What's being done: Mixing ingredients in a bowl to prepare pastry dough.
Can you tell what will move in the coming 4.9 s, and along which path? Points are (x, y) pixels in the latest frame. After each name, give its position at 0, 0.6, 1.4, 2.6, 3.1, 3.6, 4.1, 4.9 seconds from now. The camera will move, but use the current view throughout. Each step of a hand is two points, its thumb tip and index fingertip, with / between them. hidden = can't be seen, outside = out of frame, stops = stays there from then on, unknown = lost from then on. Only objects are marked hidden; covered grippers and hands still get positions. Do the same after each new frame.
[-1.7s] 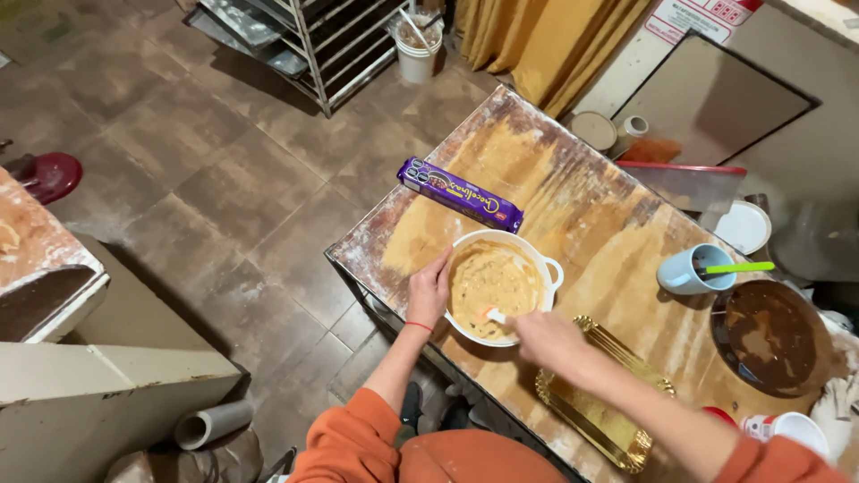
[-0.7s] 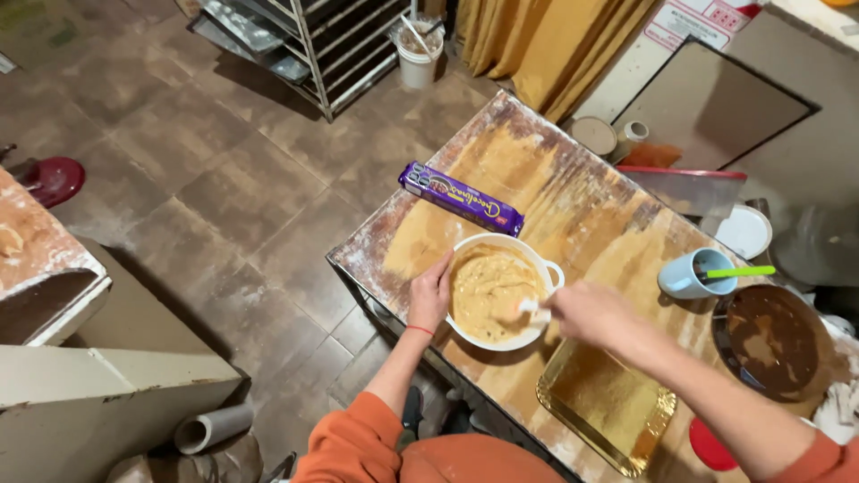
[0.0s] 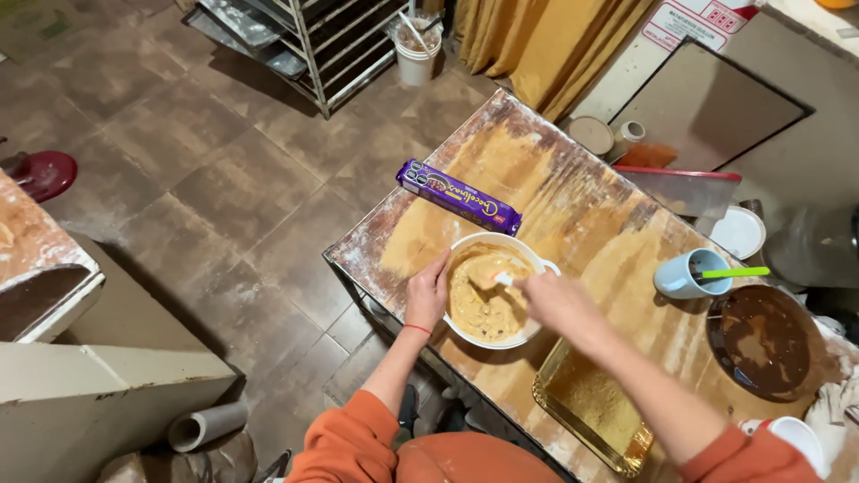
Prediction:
white-handled spatula with orange head: (505, 279) (495, 300) (519, 327) (490, 282) (495, 290) (491, 294) (487, 303) (486, 304)
right hand: (536, 305)/(516, 289) (518, 315)/(513, 316) (545, 323)/(534, 325) (540, 303)/(512, 291) (540, 313)/(512, 299) (538, 315)/(509, 304) (527, 327)/(504, 315) (518, 321)/(511, 321)

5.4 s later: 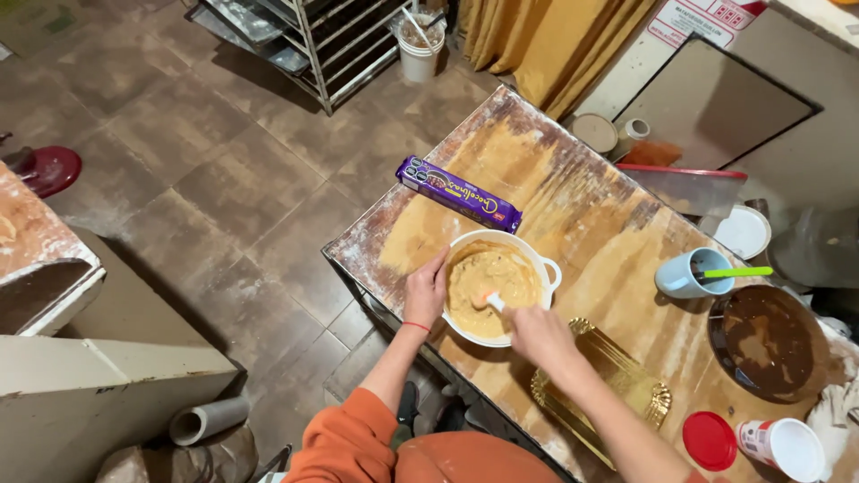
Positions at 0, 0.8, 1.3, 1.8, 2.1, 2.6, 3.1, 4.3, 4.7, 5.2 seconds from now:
white-handled spatula with orange head: (495, 302) (516, 287) (522, 284) (503, 304) (520, 260) (483, 310) (519, 271) (485, 309) (509, 283) (498, 323)
right hand: (531, 329)/(508, 314) (548, 306)/(528, 297) (552, 304)/(535, 296) (540, 311)/(517, 308) (541, 265)/(542, 258) (509, 329)/(487, 314) (562, 302)/(536, 279) (513, 326)/(504, 323) (538, 304)/(521, 286) (520, 329)/(509, 325)

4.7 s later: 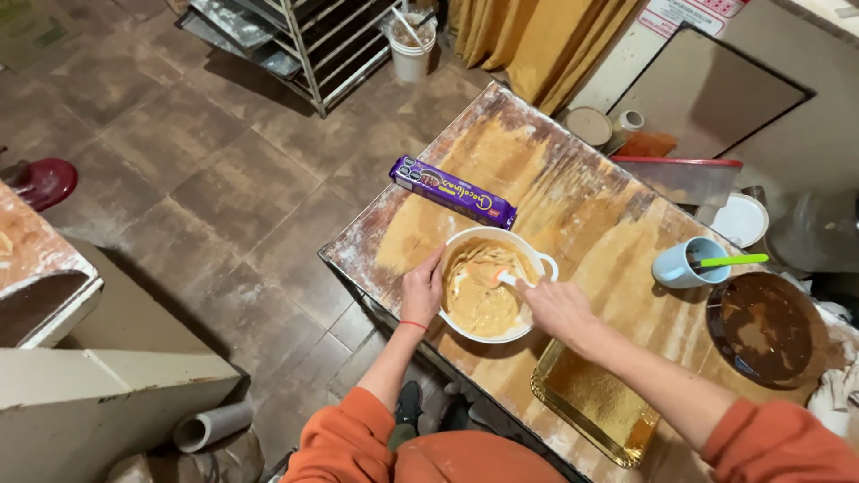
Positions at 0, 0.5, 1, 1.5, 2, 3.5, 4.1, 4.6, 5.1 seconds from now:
white-handled spatula with orange head: (507, 278) (498, 319) (533, 286) (531, 295) (525, 301) (516, 316) (476, 309) (500, 239) (497, 338)
left hand: (439, 263)/(443, 245) (442, 261)/(445, 244) (440, 265)/(442, 247) (441, 264)/(444, 247) (441, 264)/(444, 246) (440, 265)/(445, 246) (430, 257)/(441, 248) (438, 277)/(433, 263) (439, 263)/(440, 275)
right hand: (537, 298)/(520, 281) (520, 324)/(509, 320) (565, 309)/(552, 289) (563, 304)/(547, 303) (563, 310)/(540, 305) (542, 329)/(528, 320) (507, 311)/(501, 304) (524, 233)/(533, 229) (515, 345)/(507, 348)

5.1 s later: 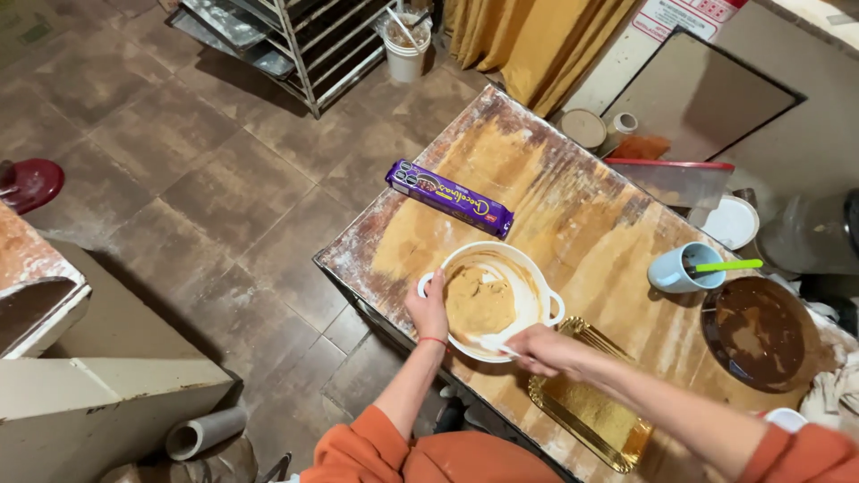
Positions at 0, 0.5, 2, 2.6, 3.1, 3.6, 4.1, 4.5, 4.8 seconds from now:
white-handled spatula with orange head: (497, 346) (531, 287) (524, 296) (506, 284) (506, 330) (517, 295) (513, 297) (518, 293) (507, 325)
left hand: (438, 271)/(439, 282) (440, 277)/(438, 274) (440, 259)/(437, 257) stops
right hand: (515, 354)/(507, 357) (576, 311)/(550, 291) (551, 314)/(540, 309) (544, 295)/(523, 297) (523, 336)/(521, 340) (552, 320)/(537, 300) (542, 322)/(525, 309) (546, 314)/(527, 300) (541, 342)/(531, 340)

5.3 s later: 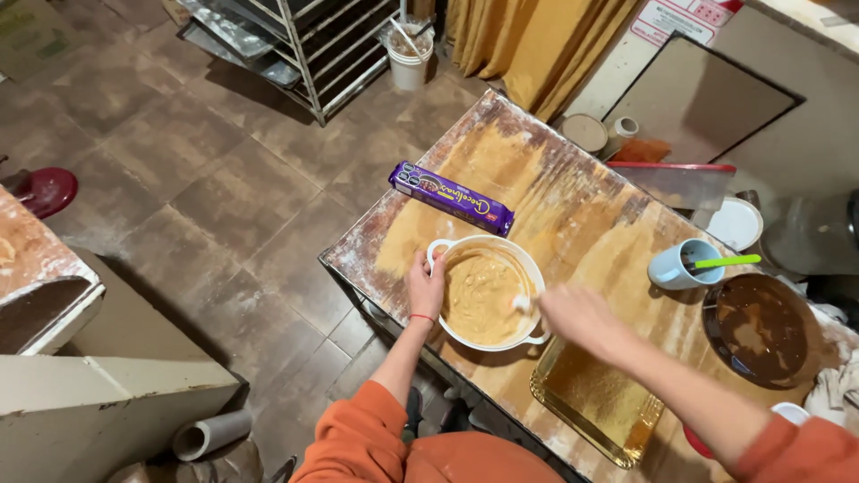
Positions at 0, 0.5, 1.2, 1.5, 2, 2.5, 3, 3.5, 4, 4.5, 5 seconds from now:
white-handled spatula with orange head: (522, 303) (516, 287) (505, 317) (486, 247) (505, 336) (530, 283) (521, 298) (517, 309) (512, 307) (516, 299) (521, 292)
right hand: (555, 307)/(535, 306) (538, 295)/(528, 291) (530, 331)/(516, 319) (520, 257)/(514, 250) (525, 338)/(514, 345) (571, 314)/(552, 291) (561, 321)/(535, 313) (555, 329)/(535, 319) (541, 330)/(522, 314) (545, 315)/(521, 306) (543, 301)/(534, 298)

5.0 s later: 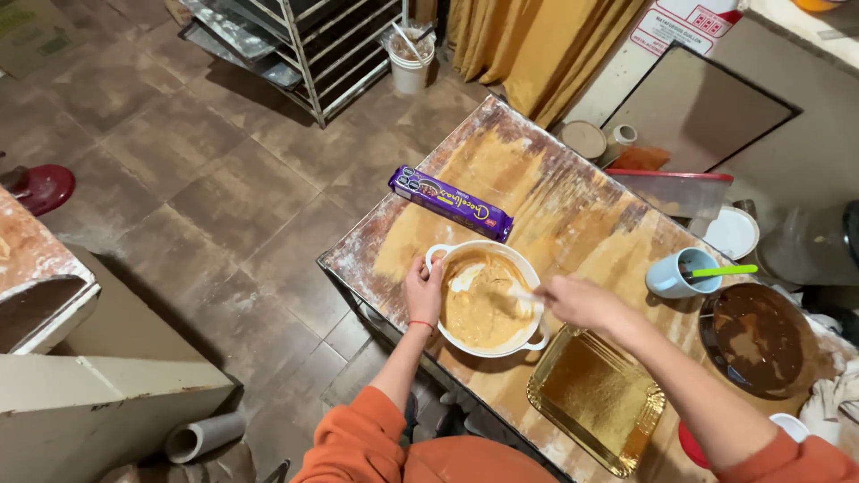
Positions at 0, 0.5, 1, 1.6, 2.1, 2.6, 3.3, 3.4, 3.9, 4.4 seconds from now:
white-handled spatula with orange head: (522, 297) (460, 302) (516, 264) (512, 302) (497, 318) (520, 313) (492, 320) (517, 315) (532, 283) (504, 295)
right hand: (544, 306)/(535, 303) (502, 309)/(497, 303) (545, 267)/(552, 269) (538, 316)/(528, 319) (534, 331)/(521, 316) (541, 320)/(547, 325) (529, 335)/(521, 323) (552, 324)/(542, 320) (558, 300)/(559, 296) (536, 321)/(513, 297)

